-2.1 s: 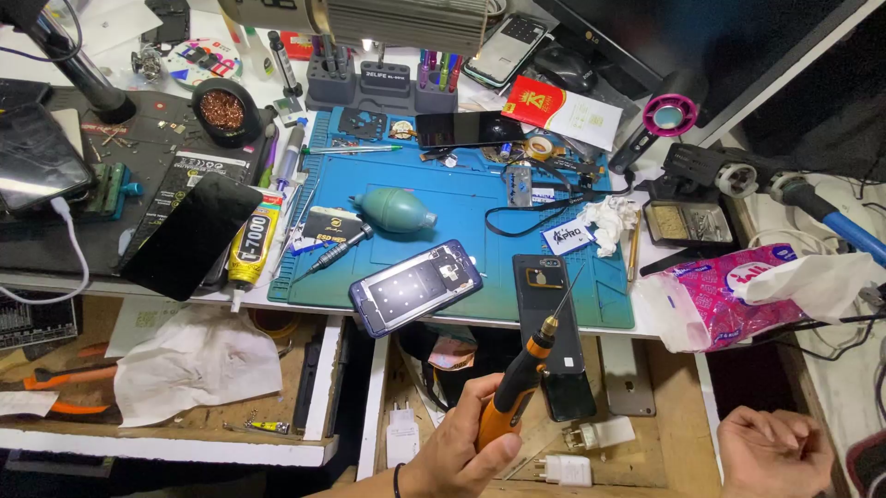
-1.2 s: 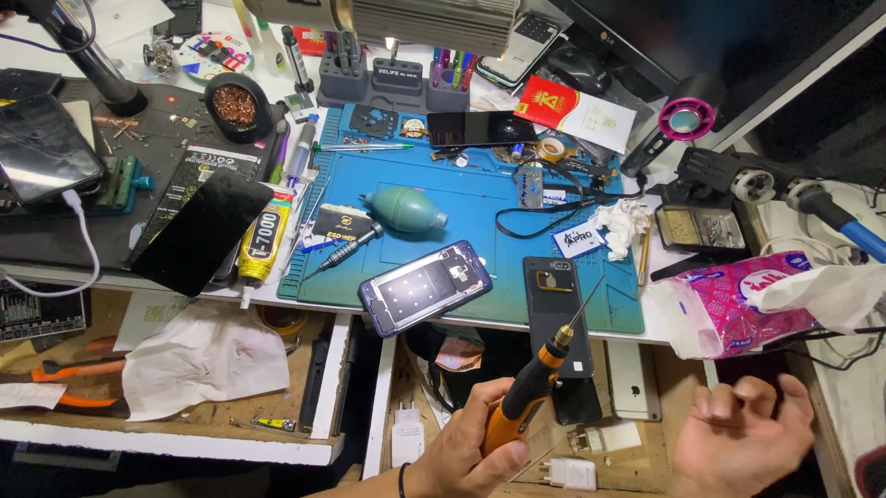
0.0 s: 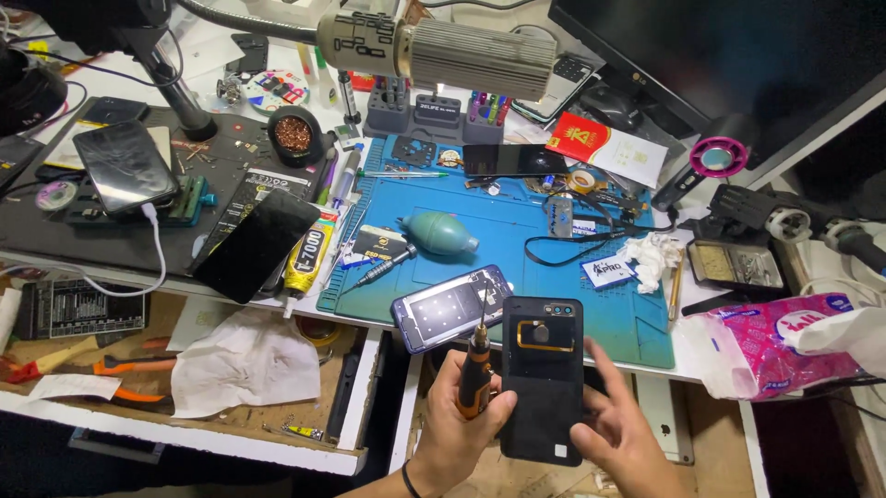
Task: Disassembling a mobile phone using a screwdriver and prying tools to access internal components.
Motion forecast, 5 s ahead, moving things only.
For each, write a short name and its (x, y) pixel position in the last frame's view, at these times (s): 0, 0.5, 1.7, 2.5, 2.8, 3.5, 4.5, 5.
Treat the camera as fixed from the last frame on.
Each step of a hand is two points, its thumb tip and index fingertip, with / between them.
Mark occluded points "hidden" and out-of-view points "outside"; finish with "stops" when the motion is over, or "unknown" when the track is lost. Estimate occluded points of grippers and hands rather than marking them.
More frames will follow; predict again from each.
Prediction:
orange and black electric rotary tool: (476, 373) (457, 340) (479, 339) (469, 324) (470, 321) (492, 363) (483, 356) (483, 368)
black phone back cover: (541, 380) (609, 358) (627, 350) (613, 347) (611, 347) (595, 330) (618, 342) (609, 346)
left hand: (511, 395)/(487, 387) (484, 381)/(469, 341) (503, 409)/(467, 307) (484, 384)/(474, 301) (497, 388)/(470, 296) (498, 385)/(496, 323) (471, 378)/(484, 331) (475, 385)/(493, 338)
right hand: (576, 423)/(585, 339) (614, 348)/(582, 314) (641, 327)/(578, 317) (627, 324)/(568, 313) (626, 324)/(567, 314) (610, 308)/(559, 284) (629, 325)/(596, 291) (617, 328)/(576, 295)

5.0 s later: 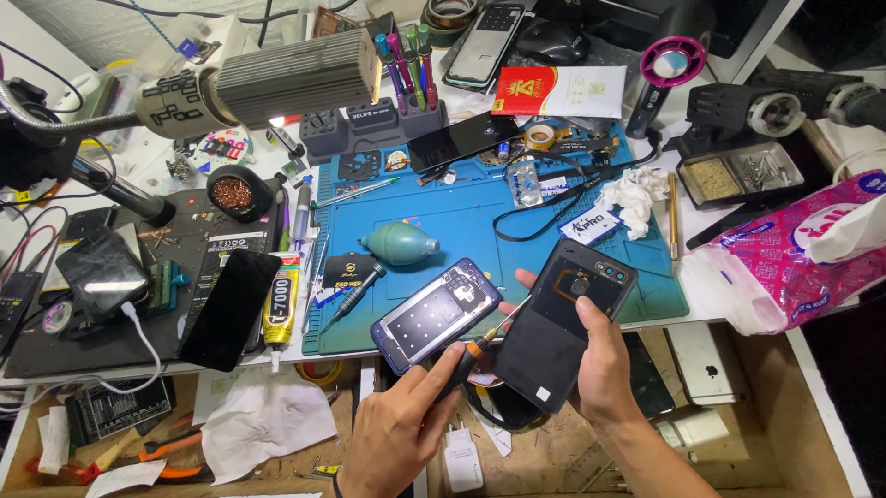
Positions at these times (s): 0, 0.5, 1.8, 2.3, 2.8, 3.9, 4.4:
orange and black electric rotary tool: (455, 376) (460, 377) (437, 324) (248, 478) (434, 355) (385, 345) (374, 355)
black phone back cover: (565, 326) (572, 325) (542, 357) (557, 333) (543, 356) (541, 378) (541, 390)
left hand: (454, 395)/(457, 343) (458, 400)/(458, 346) (491, 358)/(465, 333) outside/(272, 471) (435, 372)/(437, 321) (365, 369)/(388, 331) (371, 361)/(397, 333)
right hand: (580, 299)/(538, 271) (589, 297)/(544, 269) (552, 328)/(500, 288) (575, 301)/(529, 267) (553, 323)/(508, 280) (541, 339)/(508, 287) (536, 349)/(494, 364)

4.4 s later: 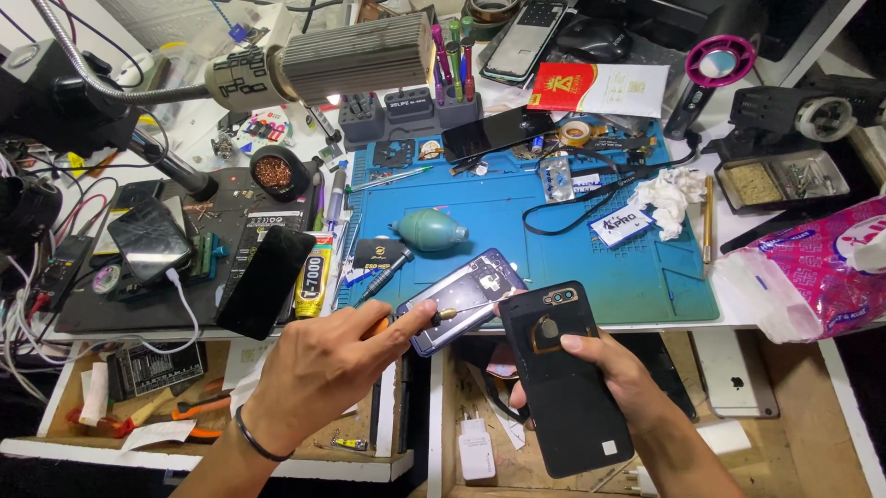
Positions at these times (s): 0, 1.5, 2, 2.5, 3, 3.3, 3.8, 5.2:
orange and black electric rotary tool: (407, 328) (422, 337) (422, 338) (425, 339) (437, 350) (438, 345) (437, 343) (427, 338)
black phone back cover: (565, 378) (560, 378) (559, 379) (558, 380) (554, 361) (555, 364) (555, 366) (560, 370)
left hand: (403, 334)/(431, 308) (414, 352)/(436, 316) (415, 351)/(440, 315) (417, 350)/(446, 318) (439, 370)/(452, 320) (438, 362)/(454, 315) (437, 360)/(452, 313) (431, 354)/(441, 310)
right hand: (563, 336)/(519, 349) (562, 340)/(516, 350) (557, 340)/(513, 349) (555, 344)/(510, 348) (566, 329)/(523, 326) (566, 332)/(521, 327) (563, 331)/(518, 328) (567, 335)/(517, 337)

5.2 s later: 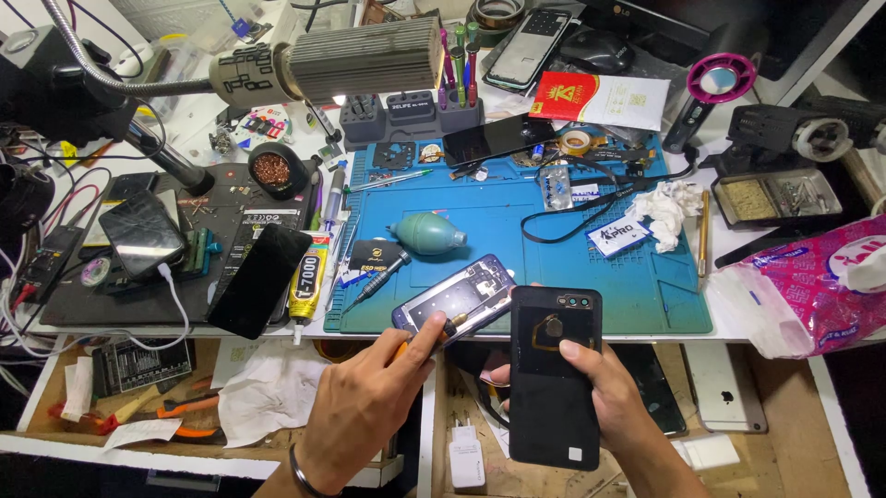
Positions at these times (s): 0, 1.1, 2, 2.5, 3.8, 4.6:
orange and black electric rotary tool: (424, 342) (395, 348) (397, 349) (401, 351) (472, 378) (483, 365)
black phone back cover: (555, 378) (559, 403) (554, 399) (563, 404) (556, 363) (557, 367)
left hand: (428, 358)/(439, 314) (373, 350)/(420, 328) (388, 358)/(417, 326) (383, 356)/(424, 330) (476, 399)/(474, 335) (490, 382)/(489, 320)
right hand: (564, 343)/(513, 343) (554, 362)/(502, 348) (554, 359)/(504, 358) (556, 361)/(505, 360) (571, 335)/(536, 284) (571, 346)/(560, 296)

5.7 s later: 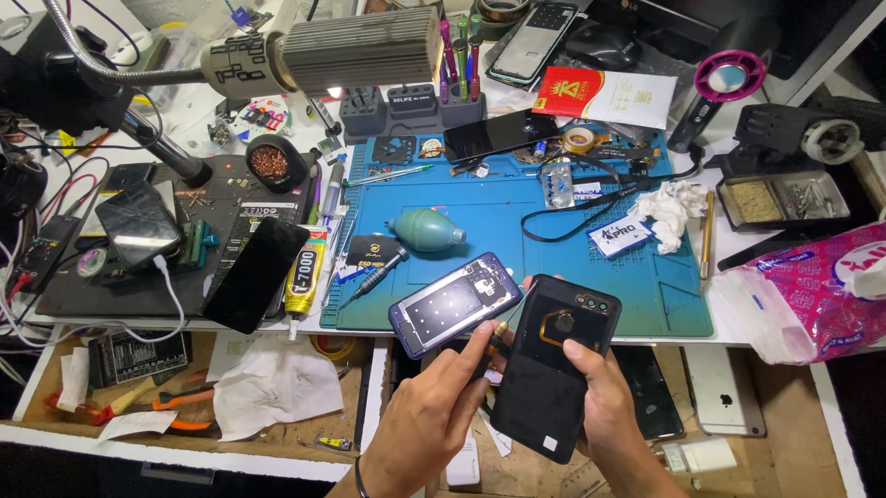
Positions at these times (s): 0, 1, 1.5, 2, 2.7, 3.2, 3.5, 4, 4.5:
orange and black electric rotary tool: (482, 364) (417, 346) (417, 348) (425, 362) (417, 337) (493, 361) (502, 356) (505, 349) (477, 387)
black phone back cover: (555, 368) (549, 388) (550, 389) (547, 387) (552, 376) (566, 358) (566, 359) (565, 360) (587, 345)
left hand: (483, 383)/(487, 319) (411, 366)/(437, 323) (411, 367)/(436, 325) (419, 383)/(442, 335) (417, 364)/(425, 309) (492, 385)/(495, 328) (499, 377)/(503, 316) (503, 369)/(505, 311) (479, 409)/(486, 356)
right hand: (569, 345)/(548, 307) (553, 351)/(505, 341) (554, 356)/(507, 339) (554, 353)/(506, 342) (563, 348)/(526, 302) (578, 338)/(580, 275) (578, 340)/(580, 277) (576, 340)/(570, 279) (607, 326)/(597, 269)

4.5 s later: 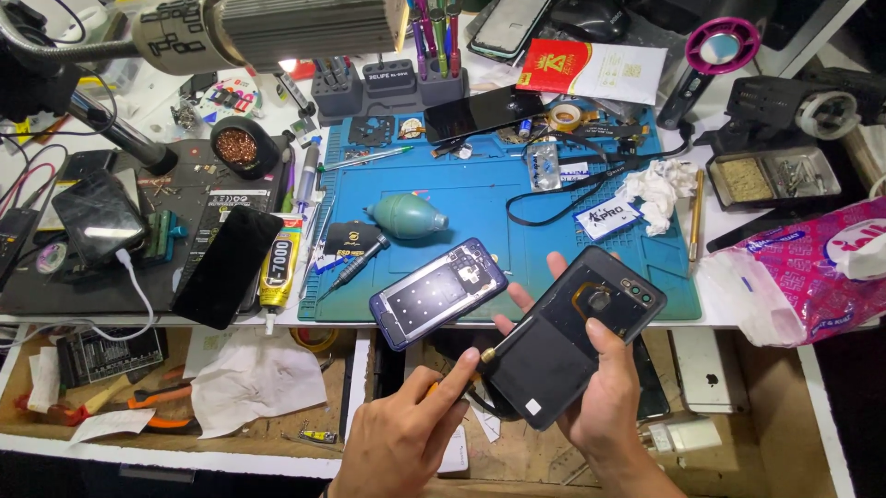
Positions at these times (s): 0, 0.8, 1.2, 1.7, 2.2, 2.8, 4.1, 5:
orange and black electric rotary tool: (460, 382) (452, 361) (449, 394) (442, 376) (450, 384) (455, 377) (425, 397) (465, 447)
black phone back cover: (572, 338) (570, 339) (585, 332) (588, 334) (578, 336) (566, 341) (596, 329) (570, 332)
left hand: (462, 403)/(468, 350) (459, 379)/(459, 323) (450, 419)/(460, 365) (447, 400)/(448, 345) (451, 405)/(457, 352) (461, 396)/(465, 345) (427, 423)/(430, 370) (465, 463)/(483, 419)
right hand: (593, 319)/(583, 258) (587, 319)/(574, 259) (606, 318)/(619, 256) (605, 318)/(624, 257) (597, 320)/(613, 257) (579, 326)/(592, 260) (615, 316)/(633, 255) (590, 312)/(547, 258)

